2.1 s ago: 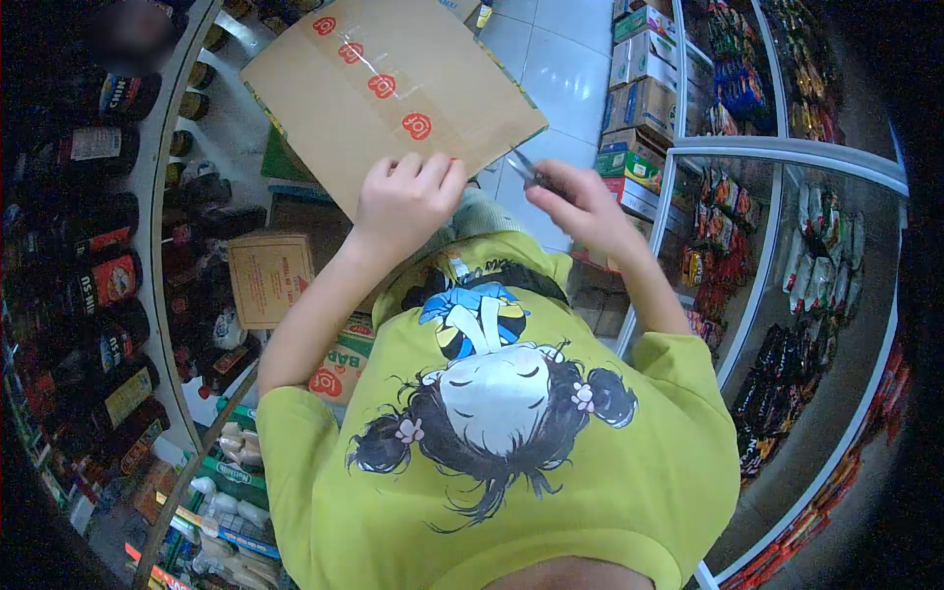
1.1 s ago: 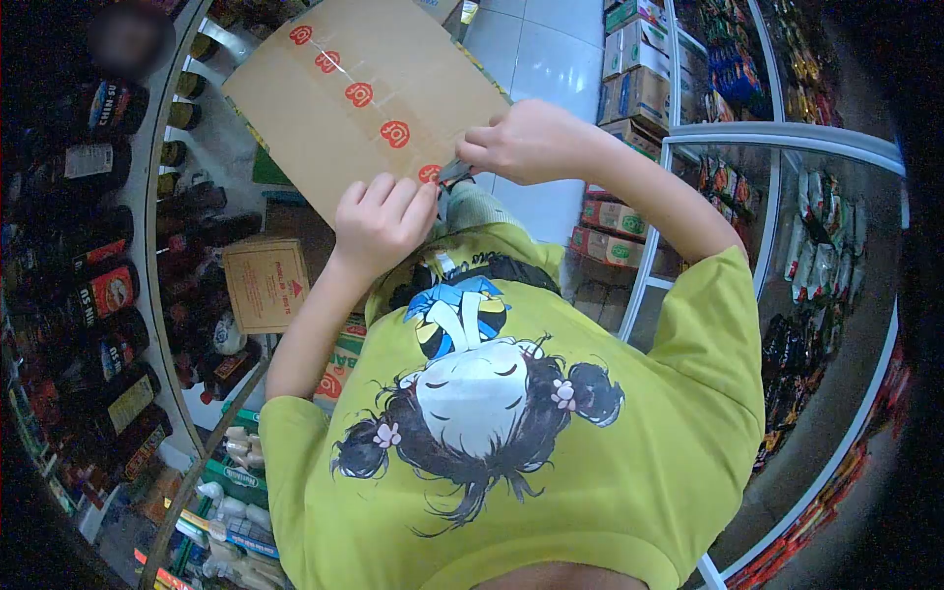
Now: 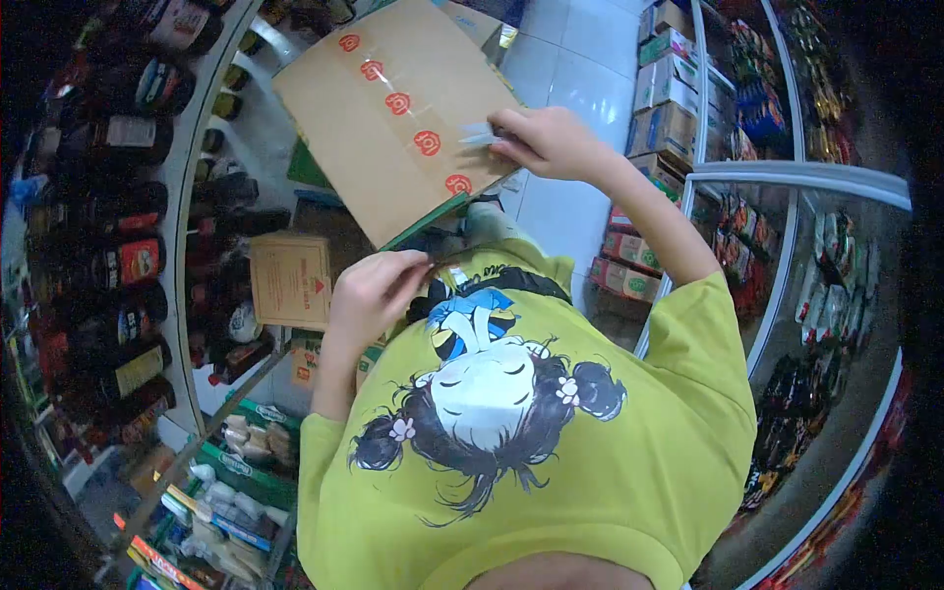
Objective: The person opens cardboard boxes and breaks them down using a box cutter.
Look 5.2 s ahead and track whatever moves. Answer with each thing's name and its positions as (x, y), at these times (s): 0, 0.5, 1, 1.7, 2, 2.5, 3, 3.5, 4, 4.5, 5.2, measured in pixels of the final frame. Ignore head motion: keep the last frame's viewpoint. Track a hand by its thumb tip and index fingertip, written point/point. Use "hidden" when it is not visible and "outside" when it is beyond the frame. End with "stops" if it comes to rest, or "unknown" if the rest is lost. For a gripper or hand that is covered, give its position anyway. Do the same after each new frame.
Lof corn milk cardboard box: (401, 118) (399, 115) (412, 106) (412, 108) (413, 107) (415, 108) (416, 106) (415, 120) (410, 132) (410, 137) (406, 124)
small metal cutter: (479, 136) (497, 137) (499, 232) (492, 225) (492, 222) (497, 223) (496, 224) (495, 236) (491, 236) (486, 227) (491, 225)
left hand: (420, 274)/(419, 261) (404, 236)/(382, 204) (432, 205)/(429, 192) (435, 212)/(437, 196) (435, 211)/(437, 198) (438, 209)/(434, 197) (445, 189)/(436, 159) (451, 208)/(441, 179) (448, 204)/(435, 180) (445, 212)/(439, 187) (442, 192)/(427, 168)
right hand: (500, 151)/(499, 132) (503, 163)/(504, 150) (498, 215)/(489, 243) (485, 204)/(480, 228) (488, 202)/(483, 226) (489, 206)/(487, 226) (490, 207)/(486, 228) (492, 222)/(487, 242) (495, 221)/(480, 246) (485, 213)/(476, 236) (493, 218)/(484, 240)

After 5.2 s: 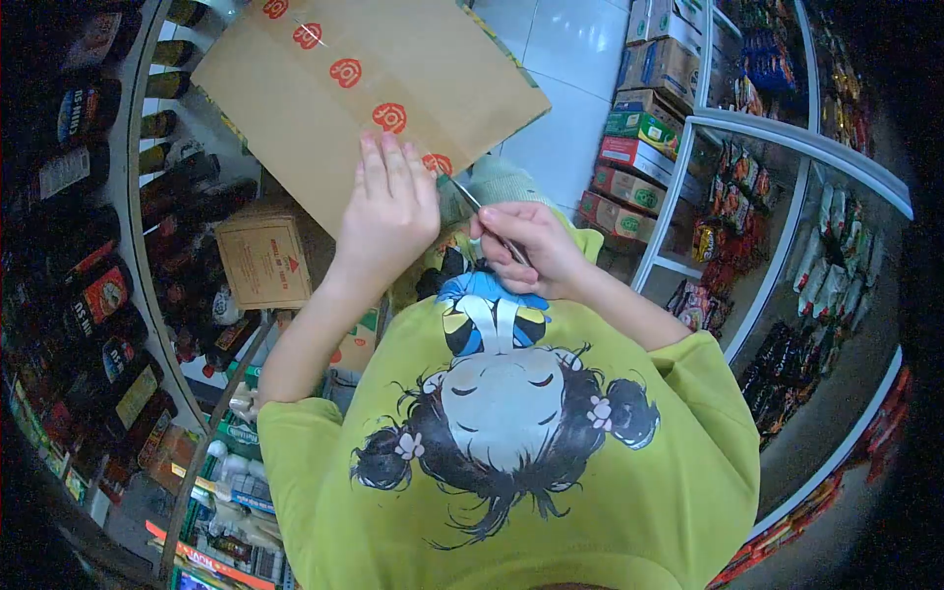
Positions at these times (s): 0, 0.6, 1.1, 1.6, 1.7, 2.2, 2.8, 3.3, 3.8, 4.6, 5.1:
Lof corn milk cardboard box: (369, 94) (367, 94) (365, 90) (363, 87) (364, 85) (341, 72) (335, 74) (346, 60) (305, 104) (333, 82) (306, 80)
small metal cutter: (485, 218) (472, 200) (464, 185) (489, 203) (489, 203) (436, 14) (372, 11) outside (339, 34) outside outside
right hand: (488, 210)/(477, 237) (465, 178)/(461, 211) (460, 172)/(461, 201) (484, 184)/(482, 219) (483, 183)/(480, 221) outside/(402, 28) (377, 31)/(373, 44) outside/(414, 10) (362, 83)/(375, 31) outside outside

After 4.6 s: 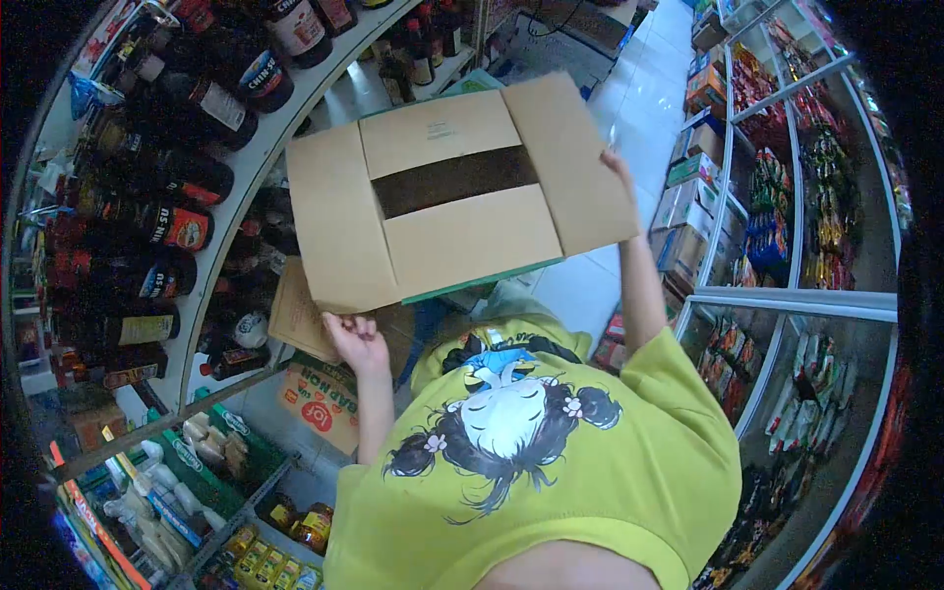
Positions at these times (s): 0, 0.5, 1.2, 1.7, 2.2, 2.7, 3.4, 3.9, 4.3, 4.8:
Lof corn milk cardboard box: (457, 192) (468, 181) (512, 250) (485, 292) (475, 241) (481, 178) (476, 184) (479, 229) (502, 240) (492, 220)
small metal cutter: (611, 142) (490, 59) (625, 49) (679, 250) (719, 184) (636, 94) (578, 166) (577, 299) (574, 310) (583, 246)
left hand: (320, 314)/(338, 320) (453, 230)/(421, 198) (424, 430)/(426, 434) (434, 255)/(422, 237) (436, 199)/(431, 199) (449, 253)/(445, 217) (446, 294)/(446, 252) (420, 346)/(413, 323) (379, 427)/(361, 428) (473, 227)/(438, 209)
right hand: (604, 153)/(587, 146) (509, 109)/(517, 63) (605, 70)/(609, 50) (660, 267)/(682, 249) (679, 190)/(711, 175) (621, 101)/(628, 90) (592, 154)/(593, 148) (599, 287)/(587, 286) (602, 295)/(588, 296) (586, 243)/(584, 219)

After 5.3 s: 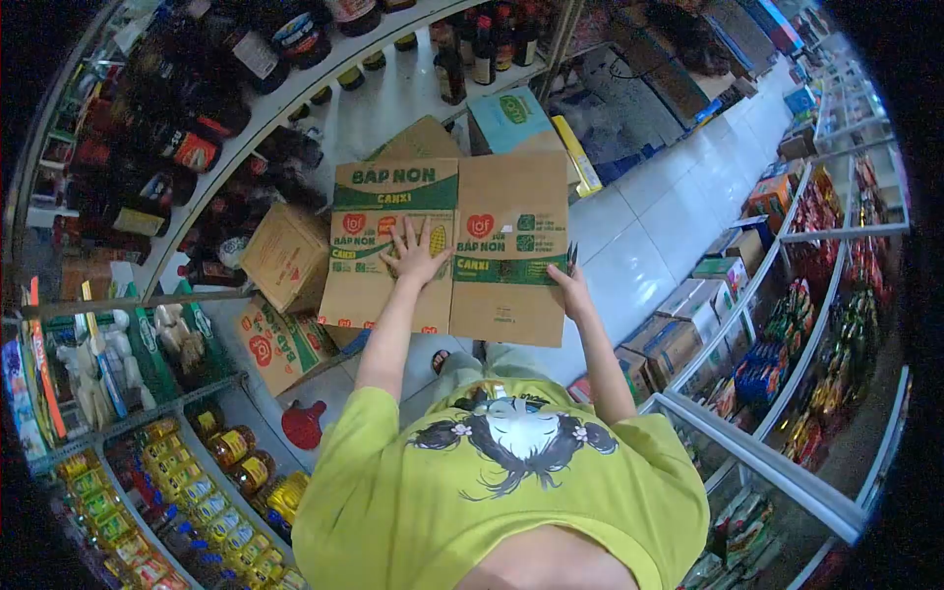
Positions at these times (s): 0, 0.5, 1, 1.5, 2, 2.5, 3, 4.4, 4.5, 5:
Lof corn milk cardboard box: (448, 243) (414, 245) (404, 246) (453, 245) (452, 218) (407, 203) (420, 209) (409, 259) stops
small metal cutter: (571, 261) (572, 261) (573, 261) (575, 261) (578, 246) (431, 214) (462, 225) (474, 209) (482, 215) (469, 211)
left hand: (453, 250)/(425, 216) (448, 250)/(427, 220) (438, 258)/(428, 229) (350, 215)/(332, 215) (331, 212)/(329, 188) (336, 191)/(368, 142) (366, 174)/(380, 150) (365, 273)/(359, 250) (364, 278)/(359, 253) (355, 276)/(354, 251)
right hand: (550, 264)/(547, 257) (457, 251)/(472, 214) (441, 247)/(458, 219) (561, 263)/(556, 261) (555, 248)/(554, 235) (420, 230)/(417, 227) (427, 232)/(447, 221) (489, 218)/(487, 193) (499, 217)/(498, 198) (485, 211)/(484, 201)

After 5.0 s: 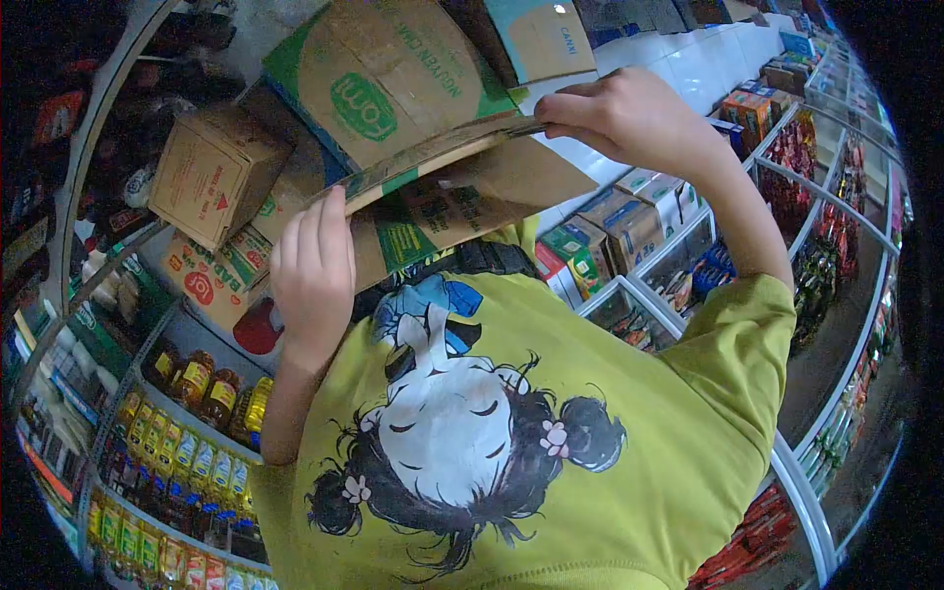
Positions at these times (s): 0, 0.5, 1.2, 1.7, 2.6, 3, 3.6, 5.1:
Lof corn milk cardboard box: (443, 192) (437, 190) (422, 198) (408, 205) (365, 131) (354, 135) (443, 194) (448, 200)
small metal cutter: (531, 127) (528, 123) (530, 127) (518, 132) (518, 14) (421, 33) (342, 247) (337, 237)
left hand: (340, 222)/(335, 187) (342, 225)/(337, 183) (311, 226)/(292, 200) (294, 233)/(274, 220) (255, 182)/(227, 152) (249, 171)/(243, 169) (308, 199)/(324, 179) (330, 153)/(313, 162)
right hand: (559, 134)/(558, 117) (553, 123)/(556, 107) (557, 119)/(564, 103) (573, 126)/(547, 114) (494, 49)/(492, 27) (351, 77)/(398, 48) (374, 234)/(323, 208) (375, 235)/(380, 225)

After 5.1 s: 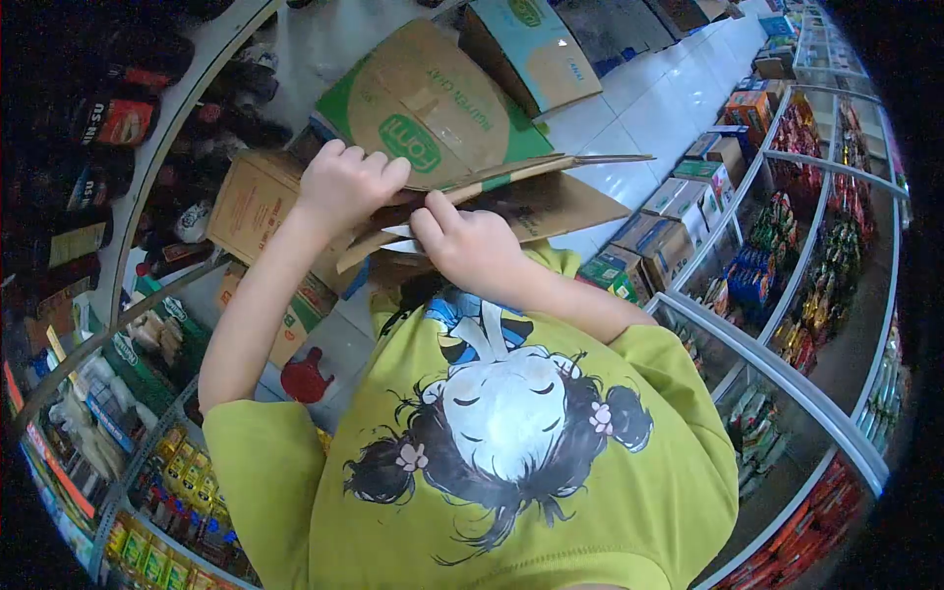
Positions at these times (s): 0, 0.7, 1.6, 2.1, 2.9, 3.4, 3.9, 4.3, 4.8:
Lof corn milk cardboard box: (494, 204) (485, 186) (479, 162) (379, 121) (461, 93) (458, 87) (458, 77) (453, 69) (449, 70)
small metal cutter: (403, 239) (416, 248) (540, 192) (479, 150) (449, 174) (445, 154) (426, 120) (417, 108) (427, 111)
left hand: (391, 173)/(378, 179) (406, 180)/(388, 156) (393, 167)/(375, 166) (267, 181)/(270, 182) (444, 166)/(424, 157) (451, 173)/(434, 161) (450, 171)/(441, 163) (447, 160)/(436, 158) (440, 164)/(431, 162)
right hand: (435, 237)/(439, 227) (441, 231)/(416, 203) (558, 208)/(522, 205) (442, 176)/(457, 160) (462, 204)/(466, 197) (446, 175)/(466, 177) (425, 131)/(445, 144) (413, 123)/(441, 134) (420, 125)/(441, 138)

